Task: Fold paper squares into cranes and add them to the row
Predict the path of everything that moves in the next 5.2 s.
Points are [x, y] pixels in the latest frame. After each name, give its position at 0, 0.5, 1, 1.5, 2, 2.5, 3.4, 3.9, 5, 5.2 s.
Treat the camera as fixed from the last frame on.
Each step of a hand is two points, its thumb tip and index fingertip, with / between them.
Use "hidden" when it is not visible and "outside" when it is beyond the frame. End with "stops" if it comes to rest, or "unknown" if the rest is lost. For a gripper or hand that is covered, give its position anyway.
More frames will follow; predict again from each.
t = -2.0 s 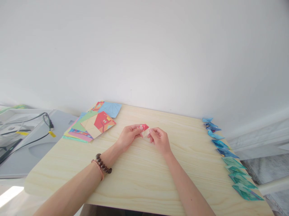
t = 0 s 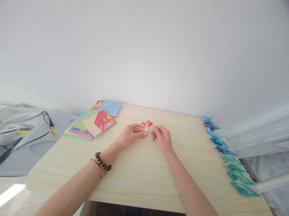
left hand: [147, 134]/[146, 131] [147, 136]/[145, 135] [147, 132]/[148, 135] [147, 131]/[145, 136] [149, 136]/[149, 135] [149, 135]/[148, 139] [150, 136]/[146, 139] [149, 136]/[147, 138] [148, 134]/[148, 136] [144, 128]/[146, 132]
right hand: [155, 127]/[153, 132] [153, 129]/[151, 133] [151, 130]/[149, 134] [151, 131]/[149, 134] [151, 129]/[150, 131] [151, 129]/[150, 133] [151, 129]/[150, 133] [150, 131]/[150, 133] [151, 130]/[152, 133] [149, 133]/[154, 122]

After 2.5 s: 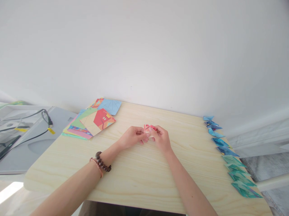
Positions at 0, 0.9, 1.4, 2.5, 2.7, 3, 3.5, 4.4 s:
left hand: [150, 135]/[148, 139] [150, 136]/[146, 139] [149, 136]/[147, 137] [148, 133]/[148, 135] [145, 127]/[147, 131] [143, 130]/[145, 122] [142, 131]/[143, 129] [143, 134]/[146, 134]
right hand: [151, 129]/[150, 132] [152, 129]/[150, 132] [150, 130]/[150, 132] [151, 130]/[152, 132] [150, 132]/[155, 121] [153, 129]/[156, 125] [150, 134]/[150, 129] [151, 134]/[147, 132]

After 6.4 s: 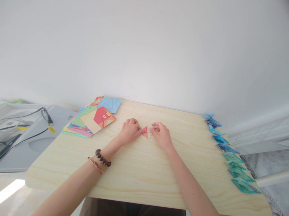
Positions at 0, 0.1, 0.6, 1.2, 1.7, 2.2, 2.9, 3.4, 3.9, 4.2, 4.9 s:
left hand: [145, 130]/[141, 132] [145, 130]/[141, 133] [146, 130]/[140, 134] [144, 130]/[145, 131] [144, 131]/[145, 132] [142, 130]/[145, 132] [143, 136]/[146, 135] [144, 133]/[145, 128] [146, 131]/[145, 135] [145, 132]/[145, 131] [144, 134]/[143, 134]
right hand: [153, 129]/[153, 125] [152, 129]/[153, 125] [152, 129]/[154, 124] [153, 130]/[153, 129] [150, 131]/[153, 128] [158, 131]/[154, 126] [157, 134]/[150, 128] [151, 132]/[149, 131] [151, 131]/[150, 130] [150, 133]/[151, 135] [149, 136]/[149, 134]

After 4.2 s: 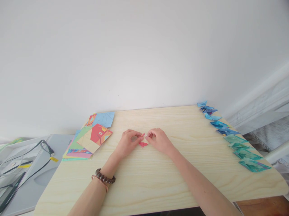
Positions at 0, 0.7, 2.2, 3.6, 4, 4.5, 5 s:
left hand: [143, 138]/[143, 137] [142, 141]/[141, 140] [136, 145]/[144, 143] [131, 152]/[143, 146] [128, 153]/[143, 146] [130, 155]/[145, 148] [130, 156]/[145, 149]
right hand: [148, 137]/[149, 139] [148, 141]/[147, 139] [151, 143]/[144, 143] [154, 149]/[147, 144] [155, 149]/[147, 143] [154, 151]/[146, 145] [155, 154]/[147, 145]

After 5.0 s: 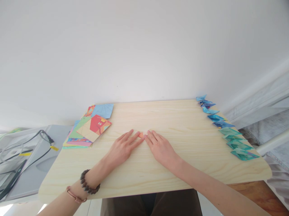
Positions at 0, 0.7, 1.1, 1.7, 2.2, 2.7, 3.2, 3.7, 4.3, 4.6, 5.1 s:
red and cream folded origami paper: [142, 136] [142, 136] [143, 135] [140, 128] [143, 123] [143, 124] stops
left hand: [129, 146]/[143, 139] [129, 146]/[143, 139] [128, 147]/[143, 139] [135, 133]/[141, 128] [140, 121]/[141, 120] [140, 129]/[140, 121] [139, 123]/[141, 122] [140, 124]/[142, 121] stops
right hand: [152, 144]/[145, 136] [151, 139]/[142, 134] [154, 137]/[147, 134] [146, 131]/[143, 125] [150, 120]/[147, 122] [148, 121]/[146, 127] [144, 127]/[143, 126] [145, 126]/[143, 125] [144, 126]/[144, 129] [143, 126]/[144, 127] [145, 126]/[141, 123]

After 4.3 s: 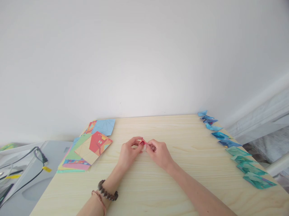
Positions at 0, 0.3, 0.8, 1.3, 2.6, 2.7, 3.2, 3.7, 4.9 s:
red and cream folded origami paper: [143, 144] [145, 144] [144, 143] [145, 143] [145, 145] [145, 145] [145, 144] [147, 147] [147, 148]
left hand: [143, 143]/[143, 140] [145, 145]/[144, 142] [145, 145]/[144, 142] [142, 142]/[145, 140] [146, 146]/[146, 142] [146, 146]/[146, 143] [147, 148]/[147, 146] [148, 149]/[149, 151] [152, 153]/[151, 156]
right hand: [148, 146]/[147, 149] [147, 145]/[147, 145] [148, 146]/[144, 142] [152, 145]/[146, 141] [148, 145]/[153, 149] [148, 145]/[153, 150] [149, 143]/[153, 149] stops

